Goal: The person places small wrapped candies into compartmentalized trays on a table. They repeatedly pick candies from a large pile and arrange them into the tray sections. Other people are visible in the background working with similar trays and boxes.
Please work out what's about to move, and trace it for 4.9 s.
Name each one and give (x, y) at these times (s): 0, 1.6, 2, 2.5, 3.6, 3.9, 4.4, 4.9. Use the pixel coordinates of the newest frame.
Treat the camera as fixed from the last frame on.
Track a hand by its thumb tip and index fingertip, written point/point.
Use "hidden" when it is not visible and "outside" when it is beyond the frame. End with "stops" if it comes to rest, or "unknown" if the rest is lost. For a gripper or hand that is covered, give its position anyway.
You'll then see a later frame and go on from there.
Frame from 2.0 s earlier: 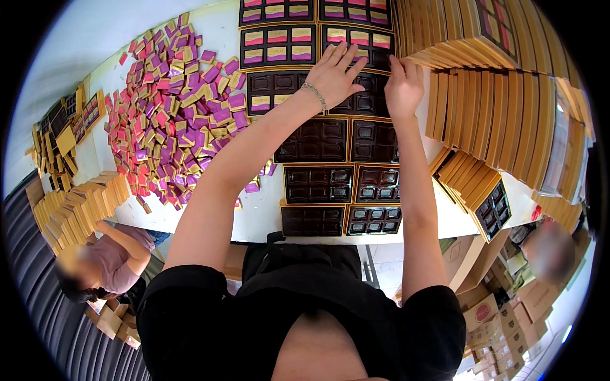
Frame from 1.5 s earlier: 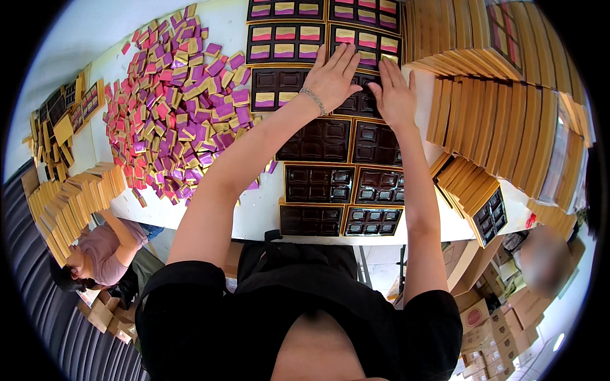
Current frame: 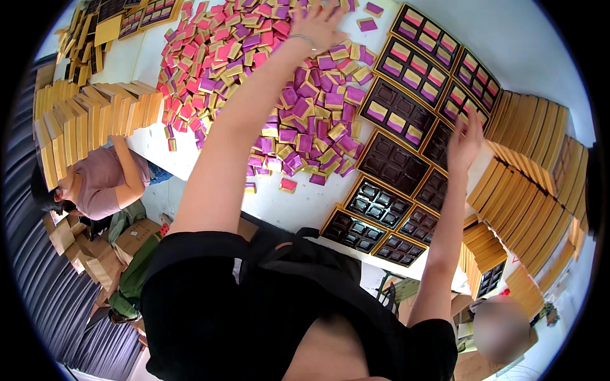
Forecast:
purple and gold wrapped candy: hidden hidden hidden hidden hidden (437, 133) (450, 158) (454, 156)
purple and gold wrapped candy: hidden hidden hidden hidden hidden hidden (431, 128) (437, 151)
left hand: (349, 28)/(344, 10) (379, 105)/(393, 89) (355, 78)/(363, 65) (369, 62)/(363, 42) (364, 46)/(370, 37) (365, 40)/(368, 29) (425, 122)/(429, 114) (428, 150)/(435, 142)
right hand: (459, 116)/(468, 107) (403, 114)/(412, 105) (394, 111)/(399, 100) (410, 98)/(413, 90) (436, 134)/(439, 126) (435, 136)/(444, 127) (451, 157)/(457, 145) (449, 157)/(452, 159)

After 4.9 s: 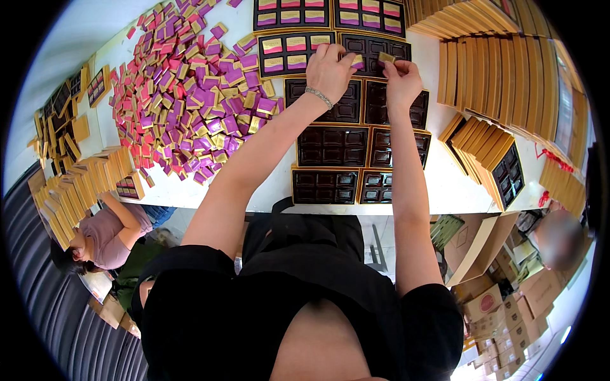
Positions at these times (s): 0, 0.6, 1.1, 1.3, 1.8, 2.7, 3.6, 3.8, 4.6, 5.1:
purple and gold wrapped candy: hidden hidden hidden hidden (254, 6) (396, 65) stops
purple and gold wrapped candy: hidden hidden hidden hidden hidden (349, 47) hidden hidden (303, 111) (301, 110)
purple and gold wrapped candy: hidden hidden hidden hidden hidden hidden hidden hidden (282, 145) (288, 156)
left hand: (352, 69)/(355, 57) (357, 92)/(358, 64) (230, 34)/(228, 21) (235, 10)/(231, 5) (249, 10)/(250, 15) (344, 46)/(346, 38) (292, 115)/(297, 105) (250, 88)/(247, 77) (299, 105)/(300, 94) (286, 157)/(287, 145)
right hand: (384, 63)/(391, 65) (382, 80)/(383, 68) (365, 83)/(379, 62) (371, 81)/(380, 65) (374, 82)/(378, 66) (397, 75)/(391, 62) (305, 136)/(305, 110) (298, 126)/(299, 109) (355, 102)/(349, 96) (335, 112)/(338, 103)

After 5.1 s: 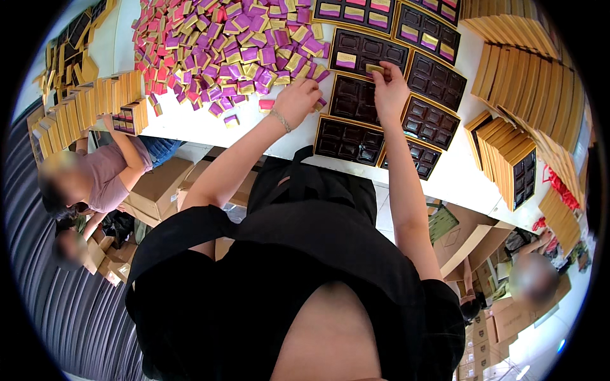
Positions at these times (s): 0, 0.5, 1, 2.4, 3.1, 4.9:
purple and gold wrapped candy: (318, 103) (349, 80) (393, 71) stops
left hand: (315, 104)/(319, 92) (348, 88)/(358, 67) (363, 98)/(367, 67) (324, 38)/(325, 22) (313, 47)/(319, 33) (384, 88)/(391, 67)
right hand: (375, 72)/(380, 65) (367, 77)/(371, 64) (397, 73)/(399, 64) (386, 82)/(395, 66) (337, 53)/(332, 40) (423, 99)/(436, 86)

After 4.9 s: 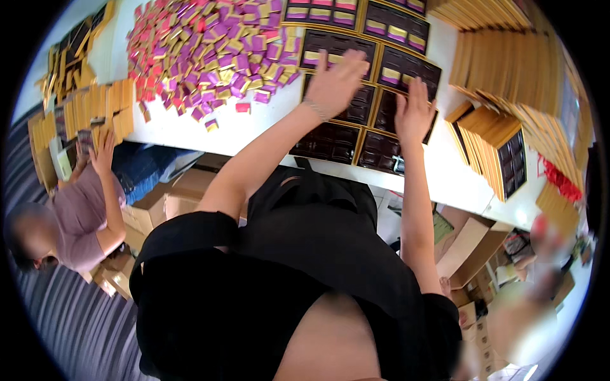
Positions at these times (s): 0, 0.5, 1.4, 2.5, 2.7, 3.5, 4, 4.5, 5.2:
purple and gold wrapped candy: hidden hidden hidden hidden hidden (345, 126) (371, 120) hidden hidden
left hand: (357, 85)/(362, 64) (278, 72)/(274, 56) (319, 115)/(325, 101) (282, 74)/(282, 61) (288, 68)/(293, 56) (320, 122)/(320, 100) (346, 121)/(348, 101) (342, 139)/(348, 110) (276, 59)/(282, 51)
right hand: (398, 95)/(411, 80) (291, 67)/(291, 60) (408, 100)/(426, 85) (296, 81)/(294, 74) (289, 75)/(296, 73) (359, 124)/(355, 111) (375, 121)/(377, 111) (346, 128)/(363, 105) (293, 49)/(292, 41)

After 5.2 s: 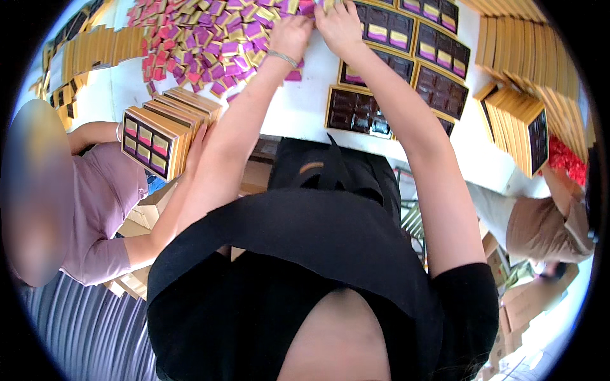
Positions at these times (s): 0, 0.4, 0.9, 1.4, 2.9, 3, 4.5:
left hand: (306, 30)/(312, 22) (337, 120)/(339, 116) (330, 131)/(344, 118) (297, 107)/(292, 88) (372, 119)/(374, 112) (373, 120)/(375, 114) (302, 105)/(303, 91)
right hand: (325, 20)/(324, 13) (365, 124)/(371, 120) (351, 150)/(360, 120) (320, 102)/(314, 87) (414, 132)/(415, 131) (413, 131)/(414, 131) (378, 148)/(379, 123)

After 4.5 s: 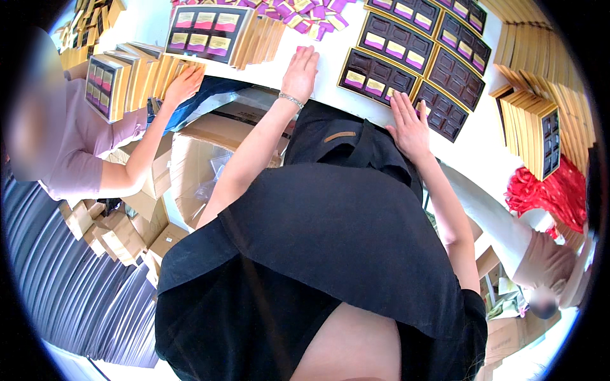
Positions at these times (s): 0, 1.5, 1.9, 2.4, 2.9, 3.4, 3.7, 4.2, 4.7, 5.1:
purple and gold wrapped candy: hidden hidden hidden (346, 20) (382, 3) (404, 6) (401, 5) (410, 2) (425, 19) (463, 71)
purple and gold wrapped candy: hidden hidden hidden hidden (372, 12) (392, 14) (390, 14) (396, 14) (404, 7) (430, 40)
left hand: (318, 69)/(322, 56) (328, 44)/(320, 21) (340, 37)/(339, 26) (347, 26)/(343, 15) (381, 2)/(377, 2) (403, 8)/outside (398, 4)/(393, 1) outside (418, 15)/(422, 8) (437, 48)/(434, 31)
right hand: (389, 126)/(393, 99) outside outside outside outside outside outside outside (433, 7)/(423, 8) (471, 74)/(470, 69)

